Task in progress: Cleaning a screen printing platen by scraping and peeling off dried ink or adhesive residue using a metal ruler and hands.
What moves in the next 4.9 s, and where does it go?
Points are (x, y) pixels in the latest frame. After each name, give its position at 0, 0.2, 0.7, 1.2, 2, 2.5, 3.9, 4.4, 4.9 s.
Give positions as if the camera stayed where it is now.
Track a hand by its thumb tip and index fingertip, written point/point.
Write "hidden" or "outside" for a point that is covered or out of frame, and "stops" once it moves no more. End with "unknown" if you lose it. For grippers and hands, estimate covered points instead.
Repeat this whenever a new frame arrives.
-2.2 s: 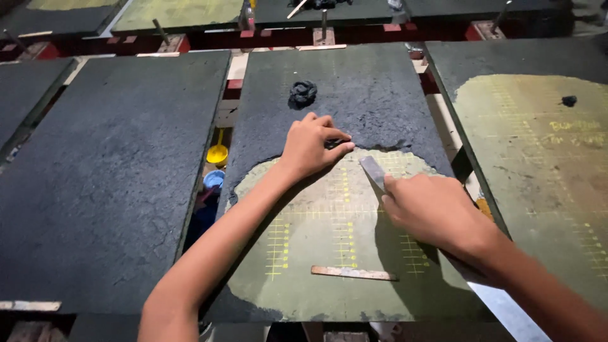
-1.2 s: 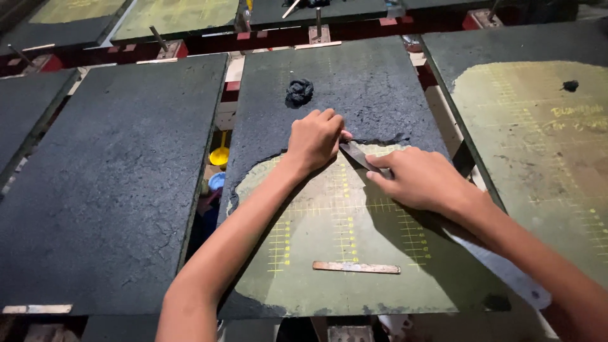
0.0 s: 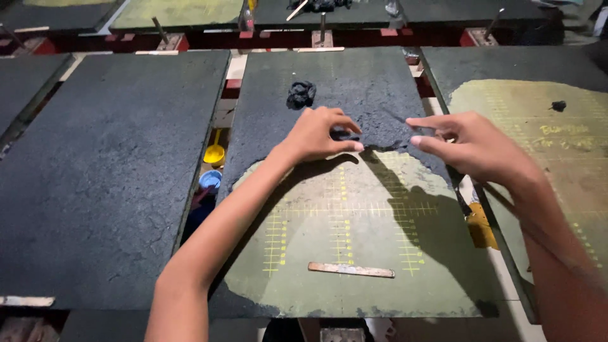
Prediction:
metal ruler: (489, 188) (485, 192) (476, 195) (442, 224) (456, 202) (454, 201) (474, 190) (470, 228) (445, 233)
left hand: (364, 148)/(359, 136) (362, 154)/(361, 142) (361, 140)/(352, 134) (361, 137)/(356, 133) (364, 133)/(353, 134) (365, 132)/(349, 132) (359, 131)/(362, 131) (366, 138)/(367, 133) (364, 141)/(367, 131)
right hand: (412, 144)/(403, 124) (406, 147)/(398, 127) (406, 166)/(396, 152) (376, 176)/(368, 168) (389, 164)/(388, 168) (386, 164)/(388, 169) (418, 167)/(409, 175) (387, 186)/(381, 177) (374, 177)/(368, 171)

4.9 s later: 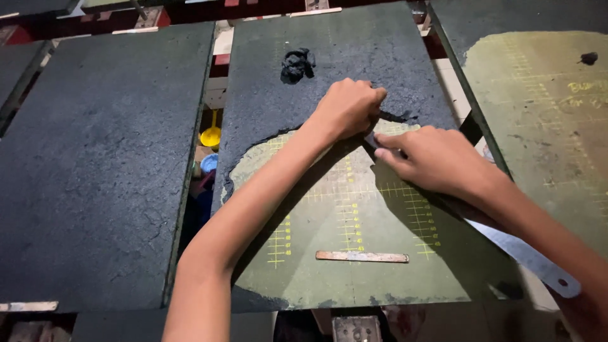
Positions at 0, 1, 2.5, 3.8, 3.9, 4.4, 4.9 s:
metal ruler: (464, 215) (488, 180) (437, 203) (454, 210) (451, 211) (415, 222) (389, 209)
left hand: (369, 115)/(372, 104) (371, 102)/(369, 104) (339, 112)/(329, 106) (302, 132)/(291, 118) (309, 141)/(295, 122) (299, 121)/(289, 105) (276, 147)/(267, 130)
right hand: (382, 156)/(375, 150) (420, 137)/(420, 143) (359, 162)/(350, 147) (368, 163)/(358, 147) (367, 167)/(356, 150) (342, 189)/(327, 164) (327, 201)/(309, 175)

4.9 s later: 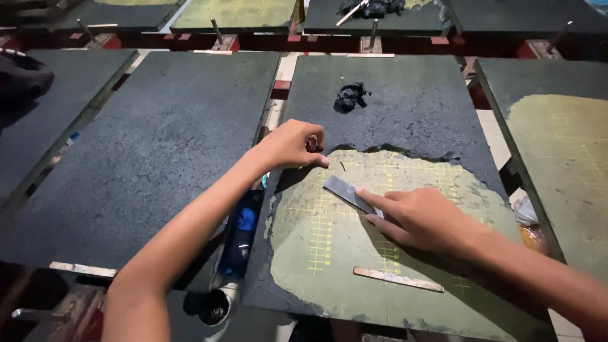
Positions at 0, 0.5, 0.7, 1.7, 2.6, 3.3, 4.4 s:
metal ruler: (432, 236) (439, 226) (439, 229) (433, 199) (422, 188) (436, 184) (389, 137)
left hand: (327, 166)/(320, 149) (325, 152)/(313, 146) (318, 143)/(311, 139) (320, 145)/(318, 148) (321, 142)/(310, 147) (325, 143)/(312, 146) (316, 167)/(296, 145)
right hand: (372, 219)/(358, 193) (385, 206)/(373, 179) (384, 205)/(372, 180) (377, 192)/(360, 174) (357, 182)/(338, 164) (372, 173)/(362, 171) (365, 149)/(353, 134)

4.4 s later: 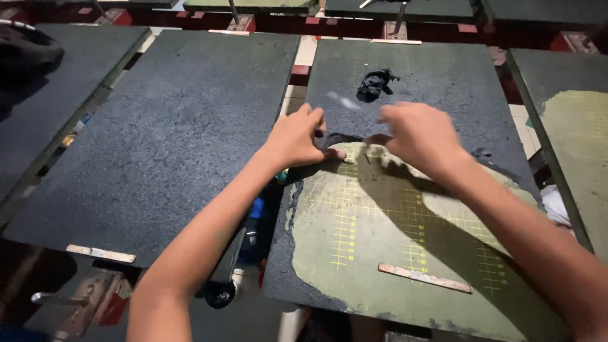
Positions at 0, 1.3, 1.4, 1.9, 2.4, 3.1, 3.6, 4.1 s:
metal ruler: (418, 130) (403, 148) (401, 146) (393, 137) (390, 139) (396, 143) (418, 121) (414, 119)
left hand: (340, 158)/(319, 134) (320, 126)/(315, 136) (332, 155)/(307, 147) (328, 144)/(322, 144) (316, 144)/(321, 136) (308, 129)/(303, 122) (307, 114)/(312, 92) (330, 97)/(317, 108)
right hand: (391, 142)/(379, 125) (349, 144)/(356, 136) (344, 154)/(353, 138) (361, 137)/(357, 131) (371, 134)/(365, 131) (346, 130)/(349, 128) (370, 102)/(375, 96) (388, 86)/(388, 63)

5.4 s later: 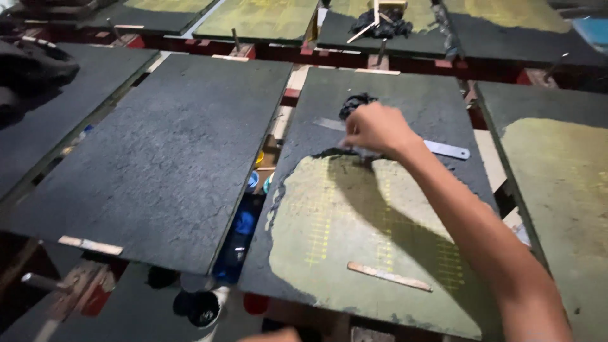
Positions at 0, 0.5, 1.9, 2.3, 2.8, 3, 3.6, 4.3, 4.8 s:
right hand: (346, 142)/(352, 136) (374, 151)/(365, 137) (311, 149)/(322, 148) (316, 134)/(314, 148) (308, 151)/(319, 149) (314, 152)/(326, 148) (309, 151)/(318, 143) (320, 148)/(326, 147) (316, 144)/(320, 139)

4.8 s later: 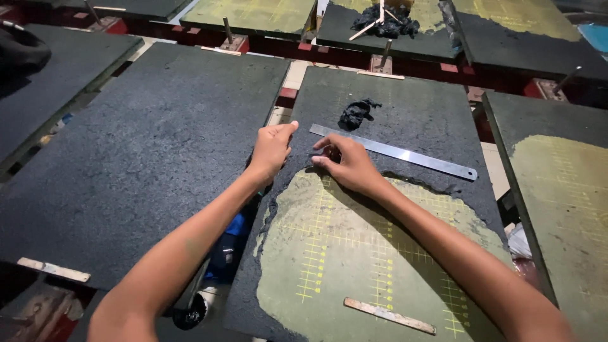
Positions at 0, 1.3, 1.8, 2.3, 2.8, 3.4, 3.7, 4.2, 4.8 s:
left hand: (295, 124)/(286, 143) (312, 151)/(298, 157) (326, 173)/(317, 160) (323, 167)/(316, 158) (322, 168)/(314, 159) (333, 168)/(341, 160) (339, 166)/(340, 162) (350, 183)/(348, 161) (346, 172)/(347, 166)
right hand: (312, 160)/(316, 154) (344, 142)/(340, 145) (339, 133)/(339, 140) (342, 170)/(349, 162) (345, 166)/(355, 163) (347, 164)/(353, 163) (351, 161)/(351, 161) (359, 146)/(358, 143) (359, 150)/(366, 155)

